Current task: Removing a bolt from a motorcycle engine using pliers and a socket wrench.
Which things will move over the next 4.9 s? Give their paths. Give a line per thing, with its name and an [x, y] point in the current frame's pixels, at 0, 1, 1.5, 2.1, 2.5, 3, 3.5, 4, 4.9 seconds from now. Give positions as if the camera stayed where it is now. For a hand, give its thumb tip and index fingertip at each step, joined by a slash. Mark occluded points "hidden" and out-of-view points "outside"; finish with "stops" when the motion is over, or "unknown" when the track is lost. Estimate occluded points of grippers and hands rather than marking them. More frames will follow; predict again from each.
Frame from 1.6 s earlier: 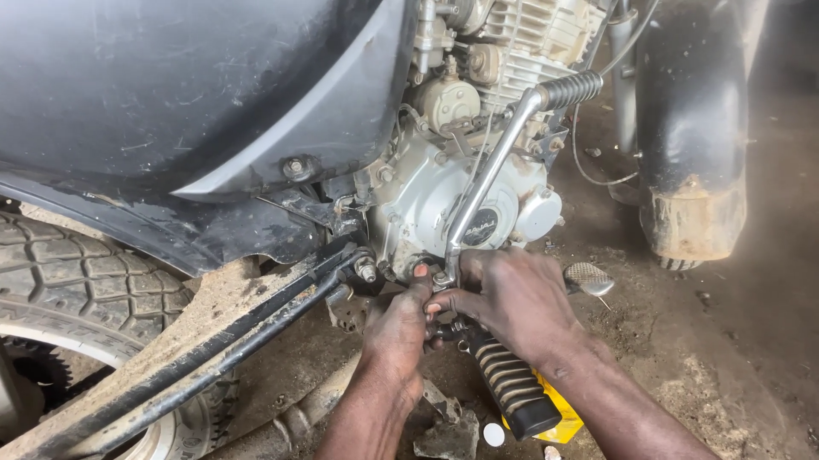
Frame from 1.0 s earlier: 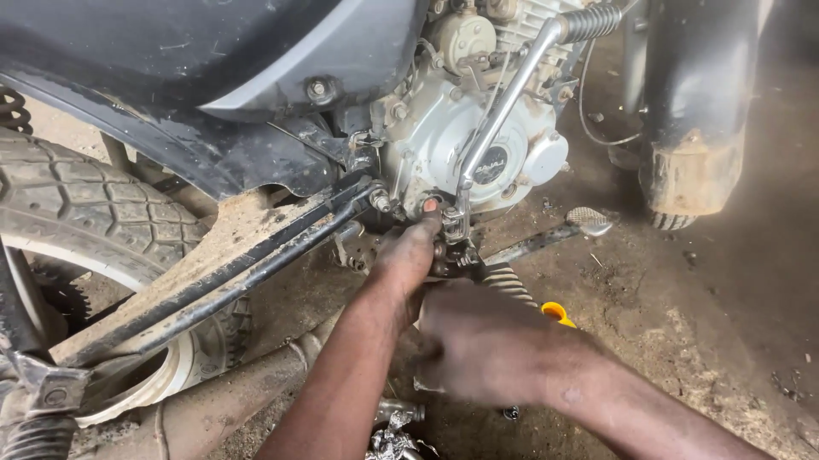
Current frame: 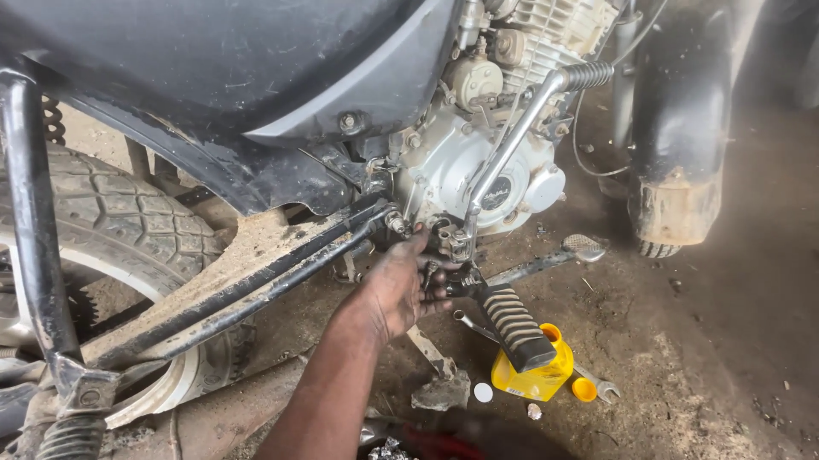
red-handled pliers: hidden [494, 294] [505, 325] [392, 380] [341, 404] [341, 404] [341, 404] [341, 404] hidden
grey cable with connector: hidden hidden hidden hidden hidden [506, 119] [515, 96] [523, 77] [525, 67]
left hand: [422, 229]/[452, 260] [416, 240]/[453, 248] [414, 239]/[434, 240] [440, 246]/[436, 226] [434, 214]/[434, 210] [441, 224]/[442, 228] [425, 235]/[436, 227] [435, 251]/[435, 224] [437, 235]/[429, 221]
right hand: [464, 447]/[443, 431] [531, 338]/[519, 301] [560, 362]/[543, 324] [422, 408]/[423, 403] outside/[417, 450] [438, 228]/[421, 219] [429, 245]/[420, 229] [446, 222]/[430, 209] [427, 240]/[410, 219]

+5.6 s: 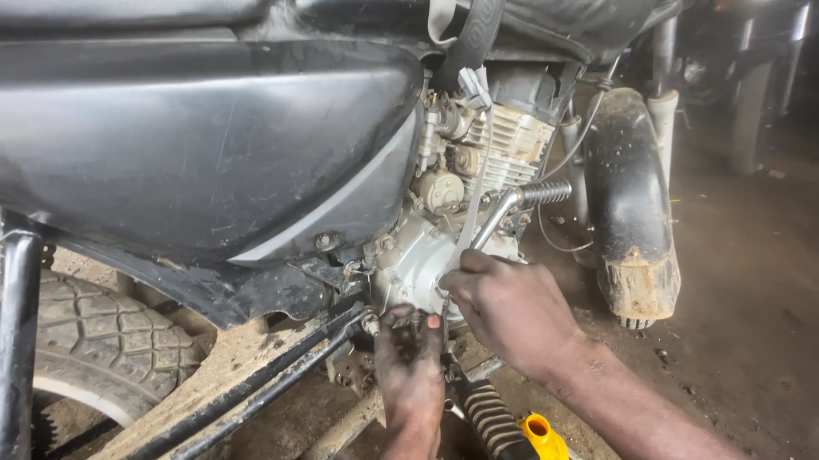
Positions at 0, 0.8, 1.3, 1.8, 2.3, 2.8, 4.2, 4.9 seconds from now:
grey cable with connector: [481, 172] [506, 127] [514, 132] [503, 128] [509, 164] stops
left hand: [438, 323]/[417, 308] [425, 318]/[415, 308] [426, 320]/[416, 311] [425, 320]/[416, 310] [419, 324]/[414, 311] [406, 350]/[398, 334] [414, 350]/[439, 338] [426, 358]/[444, 343]
right hand: [461, 291]/[441, 292] [431, 196]/[429, 198] [464, 190]/[451, 211] [476, 209]/[429, 198] [424, 328]/[412, 324] [437, 329]/[399, 317] [425, 320]/[427, 328] [432, 331]/[427, 327]

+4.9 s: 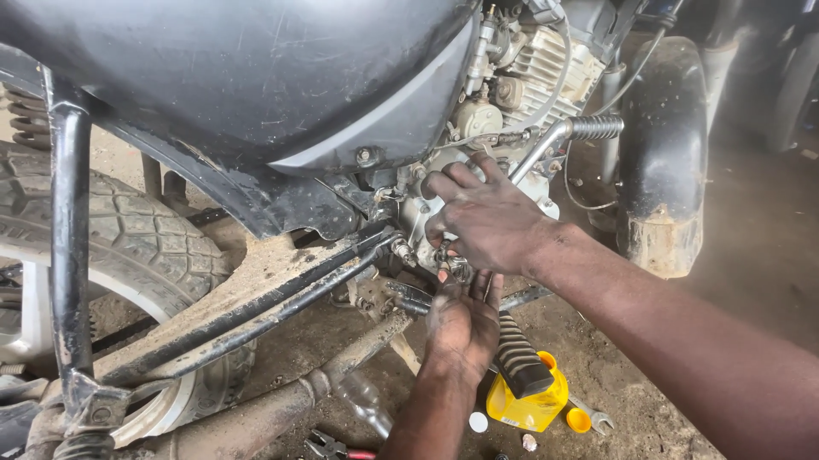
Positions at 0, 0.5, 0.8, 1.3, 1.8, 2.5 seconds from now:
right hand: [457, 251]/[452, 248] [459, 251]/[448, 247] [449, 252]/[443, 239] [446, 255]/[451, 238] [447, 254]/[442, 239] [437, 248]/[444, 234]

